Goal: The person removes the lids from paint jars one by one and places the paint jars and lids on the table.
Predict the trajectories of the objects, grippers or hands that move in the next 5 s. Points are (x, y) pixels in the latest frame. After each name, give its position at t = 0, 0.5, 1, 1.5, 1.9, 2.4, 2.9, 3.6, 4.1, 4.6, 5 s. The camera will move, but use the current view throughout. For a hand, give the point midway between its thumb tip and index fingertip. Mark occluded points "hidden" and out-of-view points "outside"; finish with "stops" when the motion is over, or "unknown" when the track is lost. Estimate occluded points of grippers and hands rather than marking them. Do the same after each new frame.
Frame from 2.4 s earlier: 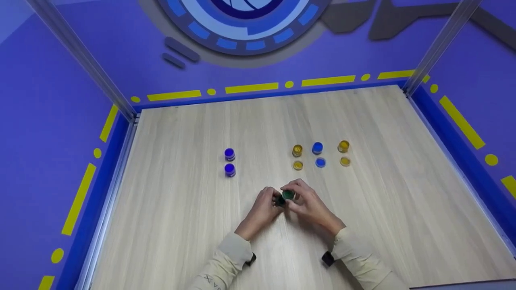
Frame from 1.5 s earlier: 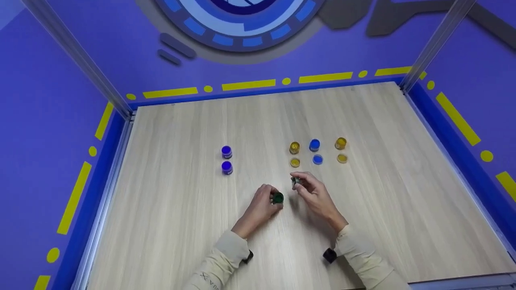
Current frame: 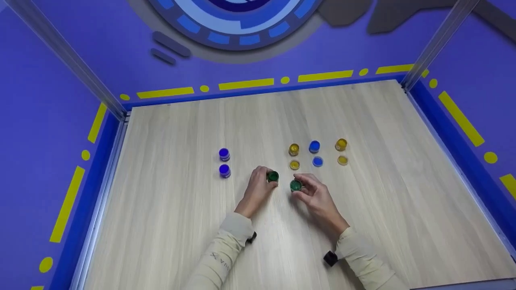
green paint jar: (272, 176) (269, 163) (269, 154) stops
green jar lid: (296, 185) (292, 187) (288, 183) (282, 177) (275, 173) (273, 171) stops
left hand: (277, 181) (274, 169) (274, 159) (274, 154) (273, 154) (273, 155) (273, 155) (273, 155) (266, 153) (263, 154) (263, 159)
right hand: (296, 187) (291, 191) (288, 188) (282, 181) (276, 178) (272, 175) stops

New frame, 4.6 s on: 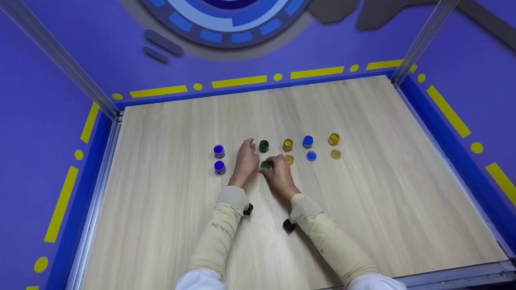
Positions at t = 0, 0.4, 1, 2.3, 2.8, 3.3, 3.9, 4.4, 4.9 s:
purple paint jar: (220, 169) (220, 169) (220, 169) (219, 168) (220, 171) (225, 179) (238, 189) (249, 195) (257, 199)
purple jar lid: (219, 165) (219, 165) (219, 165) (218, 165) (219, 168) (224, 176) (238, 186) (249, 193) (258, 197)
left hand: (257, 150) (258, 155) (231, 162) (224, 169) (225, 172) (230, 180) (244, 191) (256, 199) (264, 202)
right hand: (266, 168) (266, 168) (266, 168) (266, 168) (267, 167) (268, 168) (270, 182) (266, 194) (264, 202)

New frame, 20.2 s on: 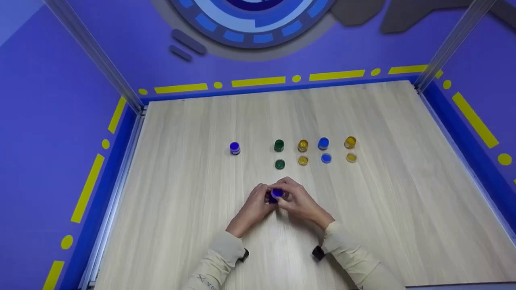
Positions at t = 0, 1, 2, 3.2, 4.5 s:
purple paint jar: (272, 199) (273, 196) (263, 181) (258, 163) (257, 149)
purple jar lid: (277, 193) (287, 188) (283, 188) (282, 187) (272, 182)
left hand: (278, 201) (278, 198) (268, 185) (263, 166) (260, 152)
right hand: (277, 197) (288, 192) (287, 190) (285, 189) (274, 185)

